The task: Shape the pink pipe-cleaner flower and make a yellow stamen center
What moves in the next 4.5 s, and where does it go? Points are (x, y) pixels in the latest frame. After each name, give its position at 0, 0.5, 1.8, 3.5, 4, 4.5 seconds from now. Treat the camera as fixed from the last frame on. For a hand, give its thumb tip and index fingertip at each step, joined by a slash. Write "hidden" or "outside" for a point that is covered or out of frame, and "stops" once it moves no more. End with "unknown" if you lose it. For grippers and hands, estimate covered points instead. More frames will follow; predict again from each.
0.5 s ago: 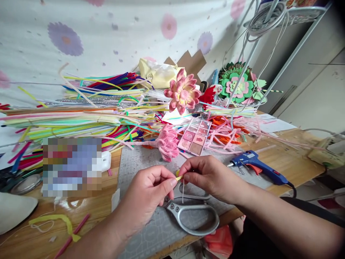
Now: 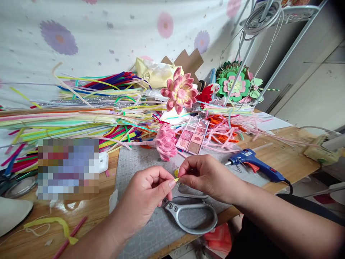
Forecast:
left hand: (176, 180)/(174, 186) (176, 179)/(174, 186) (174, 178)/(172, 186) (173, 176)/(170, 183) (171, 177)/(168, 180) (171, 171)/(167, 176)
right hand: (178, 180)/(180, 181) (183, 178)/(178, 181) (177, 180)/(174, 181) (226, 158)/(225, 159) unknown

